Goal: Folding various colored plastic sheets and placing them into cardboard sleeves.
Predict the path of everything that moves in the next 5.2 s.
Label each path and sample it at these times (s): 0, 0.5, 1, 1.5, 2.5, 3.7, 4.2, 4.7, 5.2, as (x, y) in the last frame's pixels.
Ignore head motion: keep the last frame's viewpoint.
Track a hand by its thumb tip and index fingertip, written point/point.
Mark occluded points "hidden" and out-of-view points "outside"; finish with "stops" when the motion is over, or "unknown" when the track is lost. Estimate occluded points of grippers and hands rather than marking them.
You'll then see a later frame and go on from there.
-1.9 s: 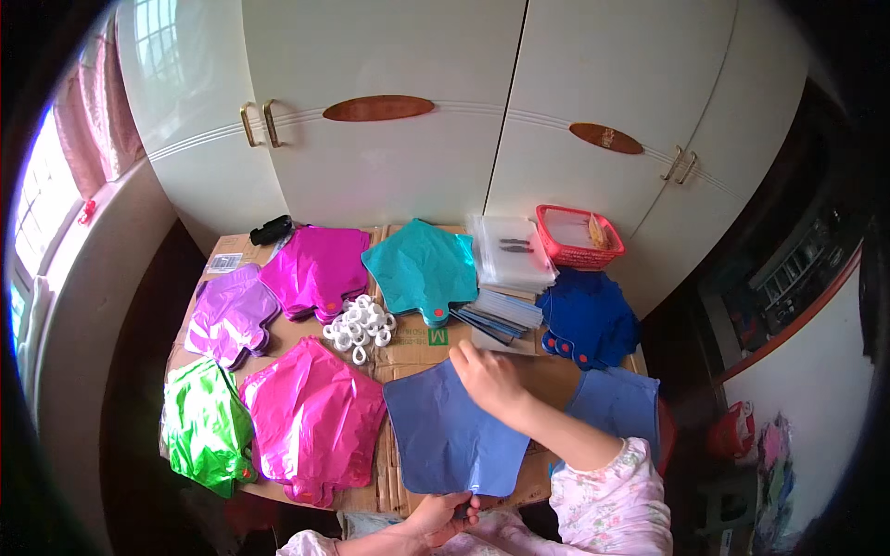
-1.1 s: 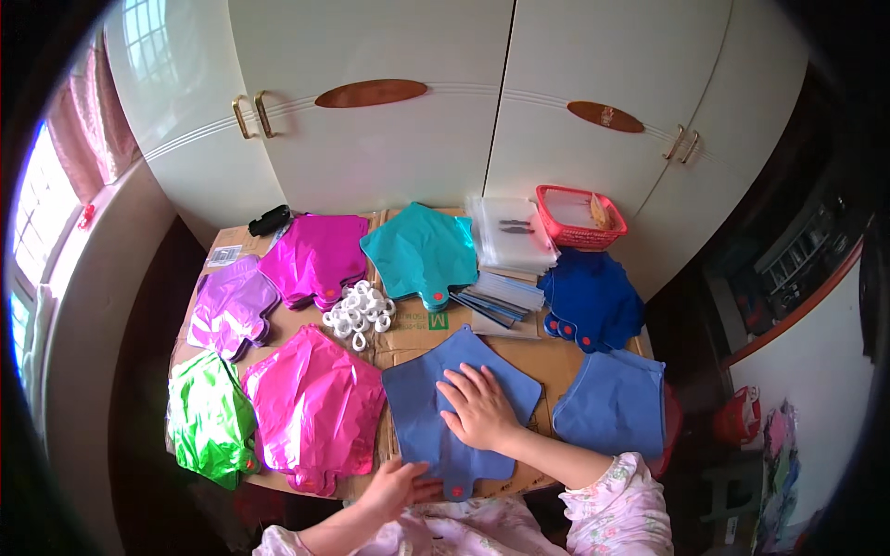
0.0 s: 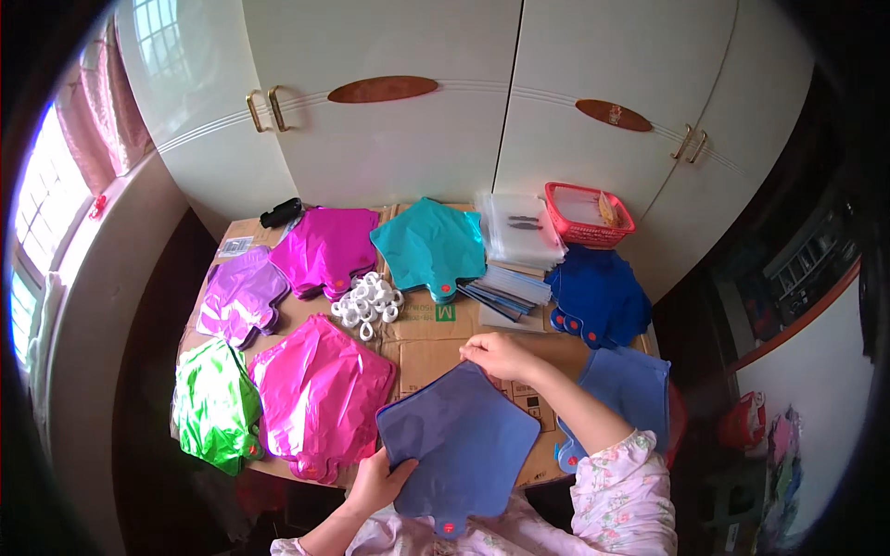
stack of blue and pink star-shaped foil sheets: (458, 445) (458, 453) (459, 449) (462, 447) (453, 399) (456, 400) stops
left hand: (414, 462)/(409, 449) (435, 527)/(436, 521) (459, 511)/(471, 515) (461, 502)/(473, 518) (464, 459)/(469, 467) (421, 418)/(399, 422) (413, 391)/(391, 389) (432, 400)/(420, 394) (433, 425)/(419, 399)
right hand: (460, 349)/(466, 353) (459, 364)/(464, 370) (461, 361)/(470, 366) (462, 360)/(469, 363) (436, 374)/(436, 356) (438, 392)/(432, 362) (436, 397)/(426, 365) (437, 396)/(431, 363) (441, 394)/(436, 363)

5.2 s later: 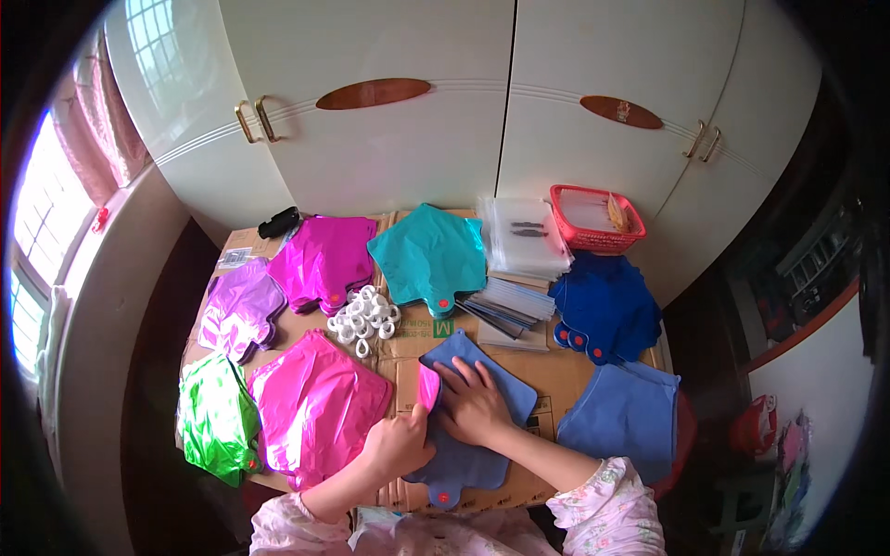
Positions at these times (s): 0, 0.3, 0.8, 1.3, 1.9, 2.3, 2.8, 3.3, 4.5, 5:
left hand: (430, 443)/(416, 415) (406, 457)/(387, 435) (437, 431)/(429, 428) (442, 430)/(433, 427) (421, 437)/(431, 386) (427, 428)/(434, 385) (430, 431)/(437, 387) (434, 435)/(439, 385) (433, 489)/(444, 410) (432, 455)/(430, 376)
right hand: (439, 411)/(434, 378) (433, 415)/(428, 379) (438, 411)/(433, 376) (448, 392)/(457, 384) (450, 389)/(459, 384) (456, 390)/(461, 384) (458, 391)/(460, 384) (442, 436)/(446, 406) (446, 459)/(448, 414) (448, 466)/(446, 413)

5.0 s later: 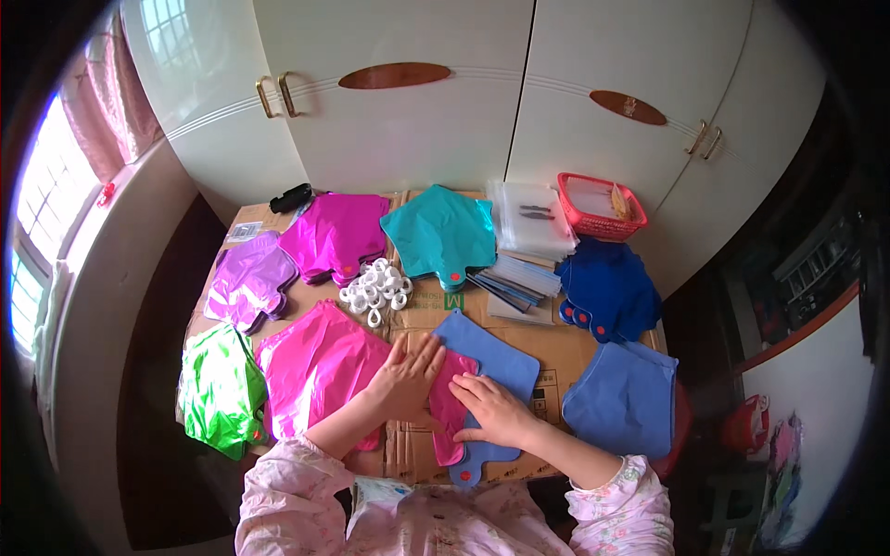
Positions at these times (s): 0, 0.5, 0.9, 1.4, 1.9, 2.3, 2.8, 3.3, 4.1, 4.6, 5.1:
stack of blue and pink star-shaped foil sheets: (476, 393) (476, 402) (477, 403) (479, 403) (465, 402) (459, 396) stops
left hand: (440, 428)/(440, 349) (452, 466)/(460, 384) (450, 462)/(468, 388) (454, 467)/(471, 393) (455, 466)/(471, 392) (448, 446)/(451, 398) (444, 378)/(436, 376) (437, 376)/(431, 371) stops
right hand: (455, 438)/(455, 385) (486, 368)/(500, 336) (488, 375)/(494, 349) (510, 402)/(535, 375) (486, 434)/(514, 391) (464, 437)/(466, 408) (463, 438)/(465, 411) (463, 448)/(463, 424) stops

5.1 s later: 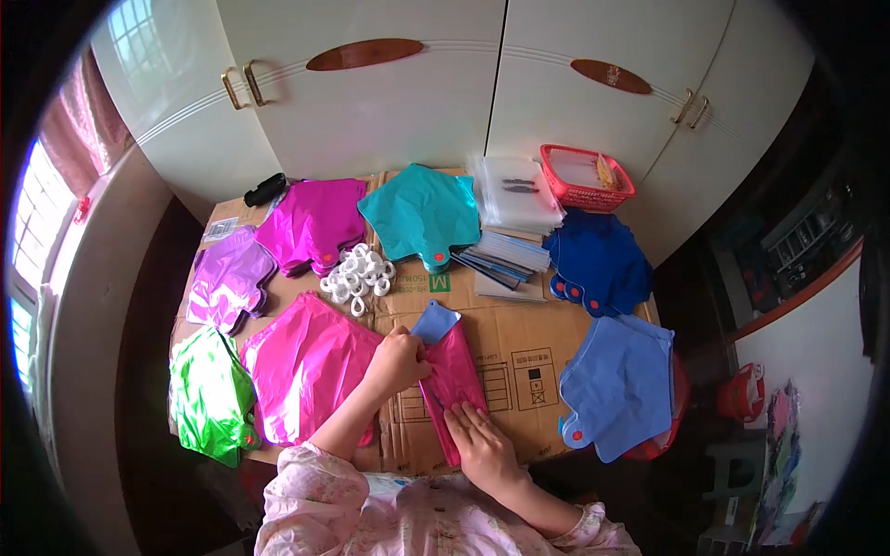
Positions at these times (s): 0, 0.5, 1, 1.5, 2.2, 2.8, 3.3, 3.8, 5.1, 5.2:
left hand: (424, 366)/(418, 359) (426, 363)/(421, 349) (452, 409)/(475, 387) (446, 375)/(459, 332) (445, 365)/(455, 321) (453, 371)/(454, 315) (462, 399)/(457, 319) (460, 399)/(456, 316) (434, 383)/(393, 335) (435, 381)/(394, 336)
right hand: (463, 437)/(452, 412) (462, 439)/(451, 413) (461, 441)/(450, 416) (461, 442)/(449, 415) (474, 448)/(470, 424) (478, 370)/(473, 363) (474, 353)/(469, 340) (487, 411)/(478, 379) (468, 431)/(456, 405) (467, 431)/(455, 404)

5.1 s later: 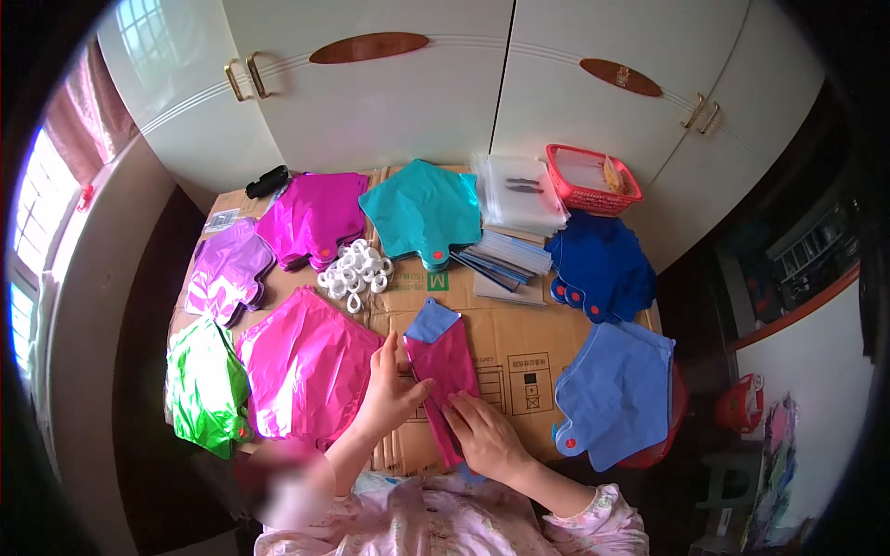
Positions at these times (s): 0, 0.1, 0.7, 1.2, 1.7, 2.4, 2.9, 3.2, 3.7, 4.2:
stack of blue and pink star-shaped foil sheets: (444, 381) (444, 379) (446, 380) (446, 384) (447, 388) (458, 423) (470, 433) (470, 435) (444, 386) (465, 425)
left hand: (428, 383)/(389, 333) (429, 381)/(390, 333) (429, 396)/(412, 384) (431, 402)/(418, 391) (432, 403)/(427, 388) (426, 420)/(434, 406) (424, 428)/(437, 413) (422, 430)/(435, 416) (433, 411)/(418, 403) (423, 427)/(432, 412)
right hand: (461, 433)/(450, 406) (460, 433)/(448, 406) (457, 435)/(444, 407) (458, 432)/(445, 409) (464, 433)/(467, 400) (463, 435)/(468, 408) (455, 444)/(463, 408) (459, 442)/(465, 406) (460, 435)/(463, 401) (461, 440)/(465, 408)

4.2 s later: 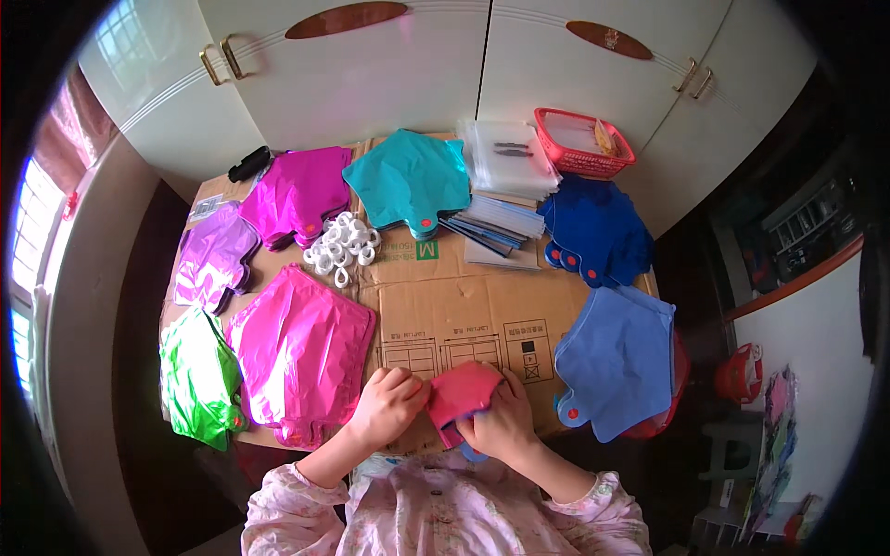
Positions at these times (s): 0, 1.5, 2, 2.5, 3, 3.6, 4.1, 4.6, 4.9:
stack of blue and pink star-shaped foil sheets: (463, 399) (475, 414) (473, 444) (456, 403) (448, 398) (448, 397) (453, 390) (457, 405) (465, 413)
left hand: (420, 403)/(428, 387) (420, 418)/(433, 385) (434, 460)/(450, 445) (425, 411)/(428, 411) (418, 409)/(413, 413) (426, 401)/(418, 407) (425, 390)/(417, 379) (426, 392)/(421, 381) (427, 416)/(425, 409)
right hand: (460, 415)/(463, 382) (482, 384)/(464, 375) (498, 428)/(469, 409) (472, 414)/(469, 410) (479, 392)/(476, 393) (465, 403)/(477, 399) (468, 371)/(475, 357) (472, 372)/(472, 366) (477, 376)/(472, 371)

